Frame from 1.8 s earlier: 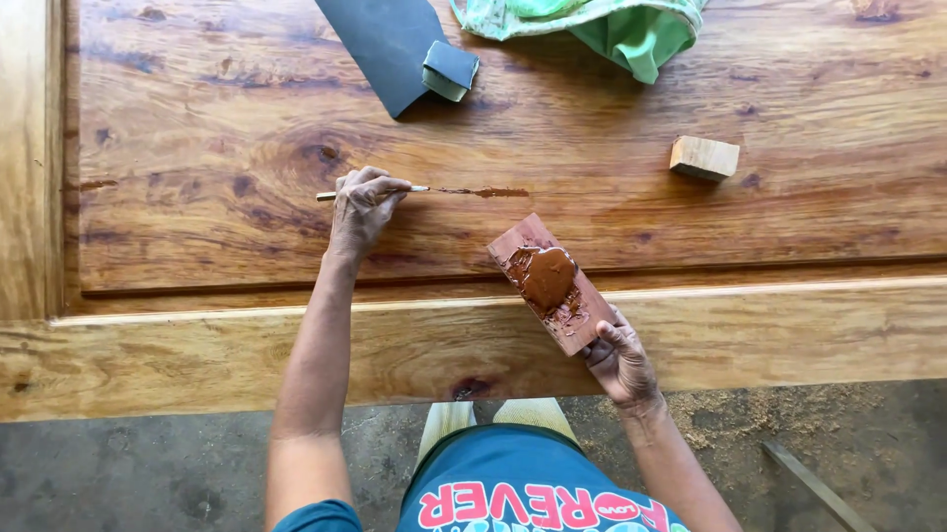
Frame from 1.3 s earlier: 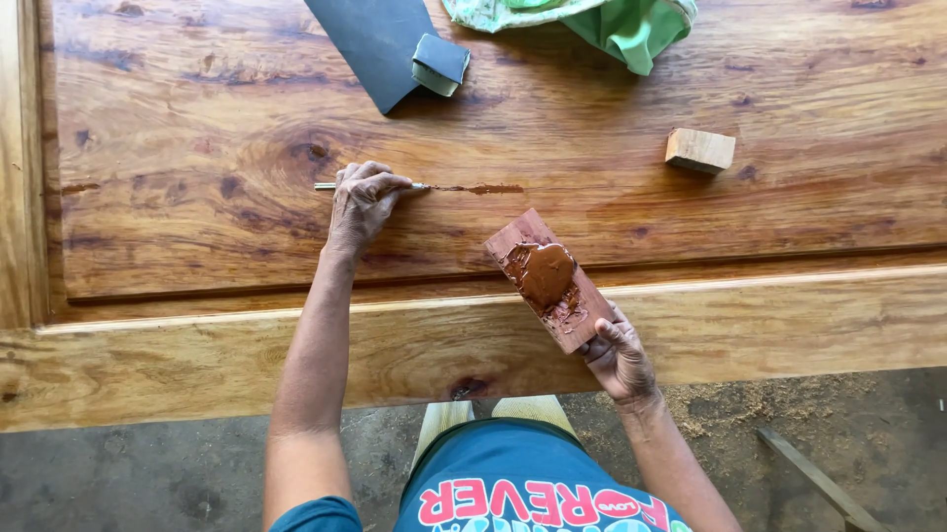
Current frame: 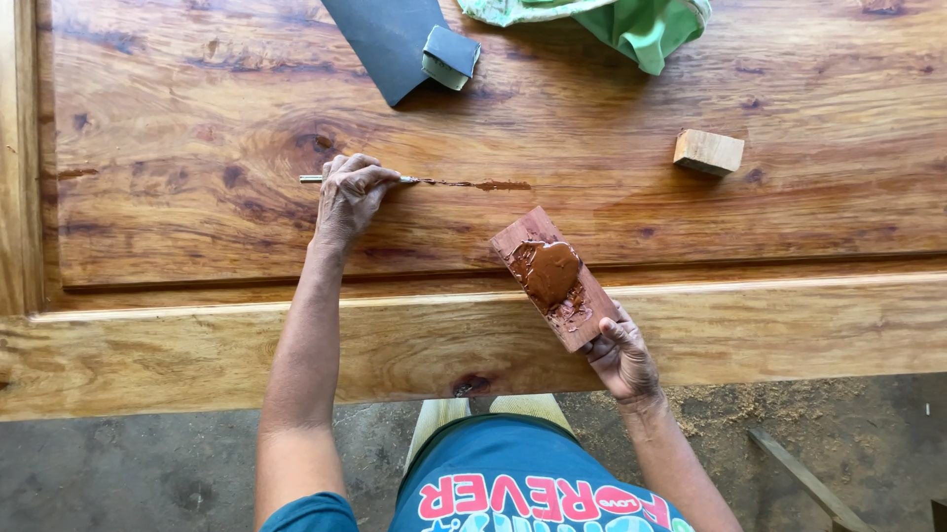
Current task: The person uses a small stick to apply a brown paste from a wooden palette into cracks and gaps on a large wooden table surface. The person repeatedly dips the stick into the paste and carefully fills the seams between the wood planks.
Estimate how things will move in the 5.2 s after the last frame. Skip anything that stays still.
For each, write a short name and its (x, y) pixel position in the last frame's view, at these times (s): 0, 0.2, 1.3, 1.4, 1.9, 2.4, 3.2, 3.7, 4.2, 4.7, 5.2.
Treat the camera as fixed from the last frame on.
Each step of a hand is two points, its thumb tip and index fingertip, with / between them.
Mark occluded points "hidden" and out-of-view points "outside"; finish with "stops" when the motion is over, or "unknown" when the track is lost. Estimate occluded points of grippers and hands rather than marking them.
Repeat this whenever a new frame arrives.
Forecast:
small wooden stick: (360, 179) (359, 179) (347, 181) (358, 184) (391, 223) (394, 223) (372, 221) (377, 224) (380, 221) (368, 222) (363, 223)
left hand: (397, 184)/(397, 178) (396, 185)/(396, 179) (384, 183)/(383, 176) (393, 185)/(395, 180) (409, 208)/(421, 195) (413, 205)/(425, 192) (387, 203)/(397, 189) (392, 205)/(402, 190) (398, 201)/(407, 189) (385, 201)/(392, 189) (379, 202)/(387, 189)

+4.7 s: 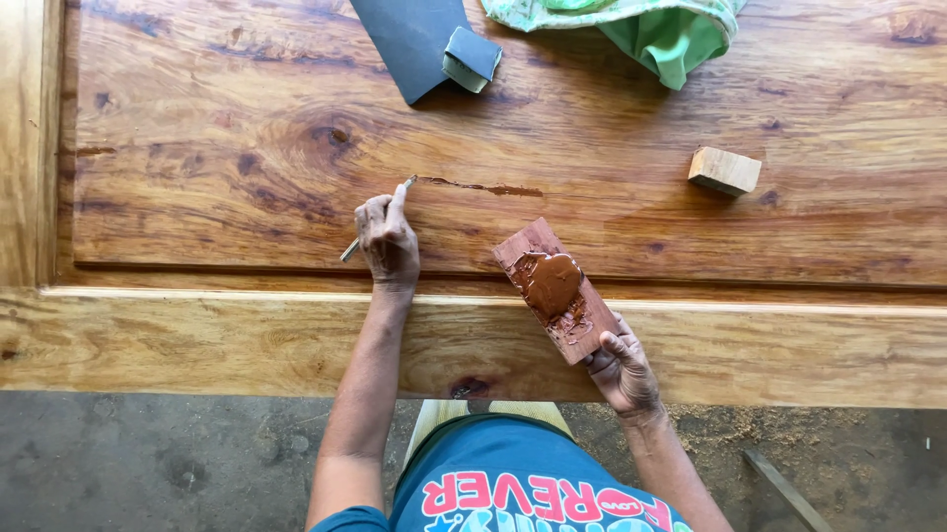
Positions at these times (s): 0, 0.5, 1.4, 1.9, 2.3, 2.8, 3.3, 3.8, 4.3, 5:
small wooden stick: (379, 217) (373, 218) (392, 221) (397, 225) (412, 223) (426, 221) (410, 226) (430, 225) (448, 229) (461, 232)
wooden palette with brown paste: (556, 290) (558, 290) (562, 294) (577, 289) (581, 298) (581, 296) (578, 296) (578, 297) (585, 299) (587, 300)
left hand: (397, 197)/(405, 186) (391, 198)/(400, 185) (403, 206)/(403, 183) (404, 201)/(405, 189) (423, 199)/(419, 189) (441, 199)/(436, 185) (420, 207)/(417, 191) (441, 205)/(437, 190) (460, 209)/(458, 192) (474, 212)/(475, 195)
right hand: (604, 334)/(601, 309) (605, 333)/(604, 309) (609, 335)/(604, 309) (634, 332)/(622, 305) (644, 334)/(622, 305) (643, 333)/(622, 303) (642, 332)/(620, 303) (642, 333)/(618, 302) (649, 335)/(624, 304) (651, 336)/(625, 303)

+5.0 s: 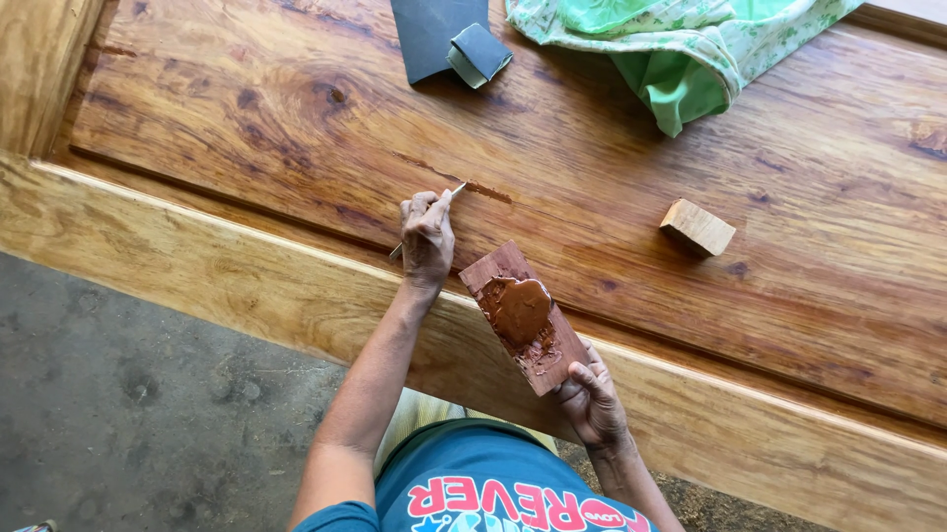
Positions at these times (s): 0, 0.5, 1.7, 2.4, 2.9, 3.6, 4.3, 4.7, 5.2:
small wooden stick: (428, 220) (414, 211) (428, 197) (451, 266) (451, 277) (465, 283) (467, 287) (354, 207) (359, 179)
wooden palette with brown paste: (524, 318) (523, 316) (523, 314) (526, 269) (572, 261) (581, 268) (580, 269) (569, 286) (575, 287)
left hand: (445, 205)/(449, 190) (430, 195)/(433, 180) (443, 190)/(448, 181) (460, 266)/(470, 253) (461, 277)/(473, 263) (470, 279)/(473, 273) (479, 284)/(490, 274) (356, 206)/(356, 189) (370, 165)/(368, 151)
right hand: (571, 370)/(564, 333) (571, 369)/(564, 334) (569, 359)/(565, 331) (569, 325)/(571, 303) (615, 327)/(620, 303) (618, 327)/(616, 301) (617, 326)/(614, 304) (604, 344)/(596, 312) (602, 345)/(603, 312)

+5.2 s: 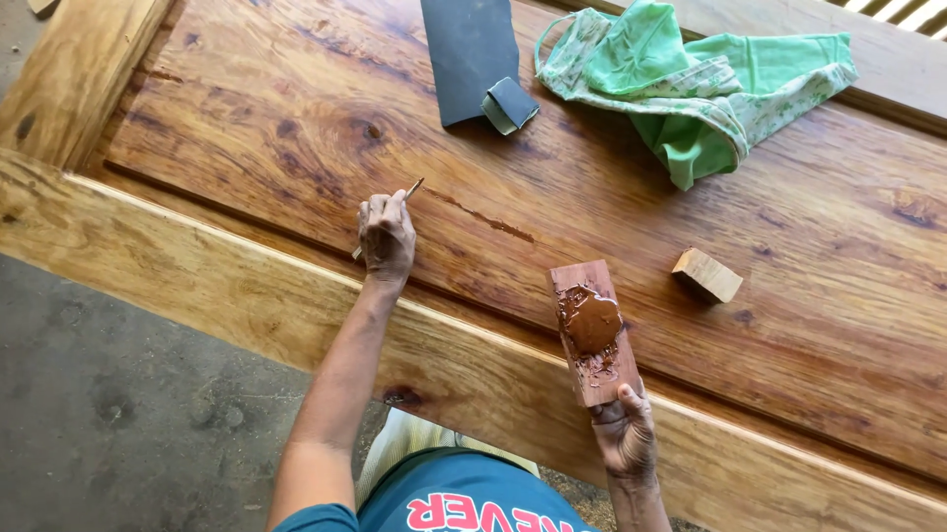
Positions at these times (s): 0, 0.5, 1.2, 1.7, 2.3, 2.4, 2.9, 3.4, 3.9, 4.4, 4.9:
small wooden stick: (389, 217) (386, 220) (385, 228) (390, 229) (406, 236) (408, 236) (421, 242) (428, 248) (437, 251) (450, 255) (459, 258)
left hand: (401, 204)/(401, 192) (399, 206)/(397, 192) (400, 213)/(399, 195) (405, 211)/(404, 198) (420, 218)/(420, 204) (422, 222)/(424, 205) (432, 229)/(436, 212) (439, 239)/(444, 218) (449, 245)/(455, 221) (462, 250)/(468, 227) (470, 253)/(476, 229)

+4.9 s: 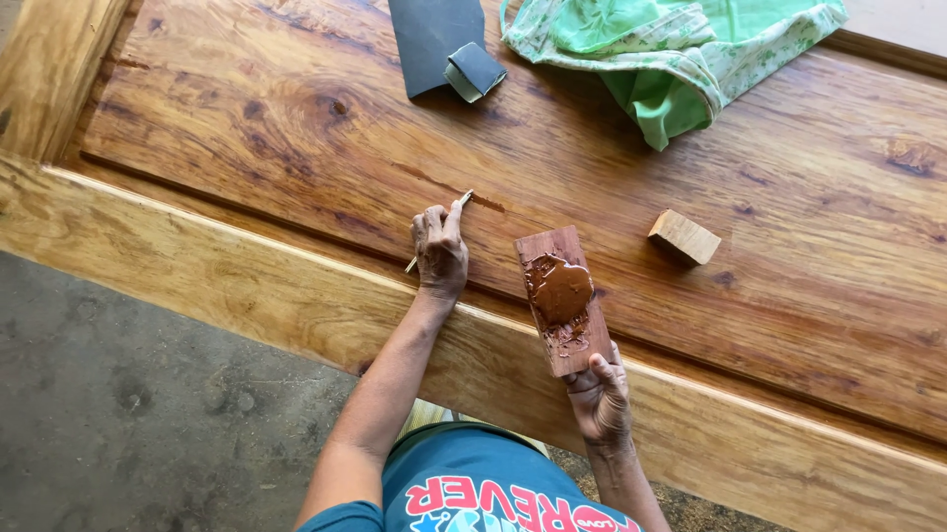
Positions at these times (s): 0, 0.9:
small wooden stick: (440, 231) (459, 236)
left hand: (450, 225)/(454, 201) (470, 234)/(477, 207)

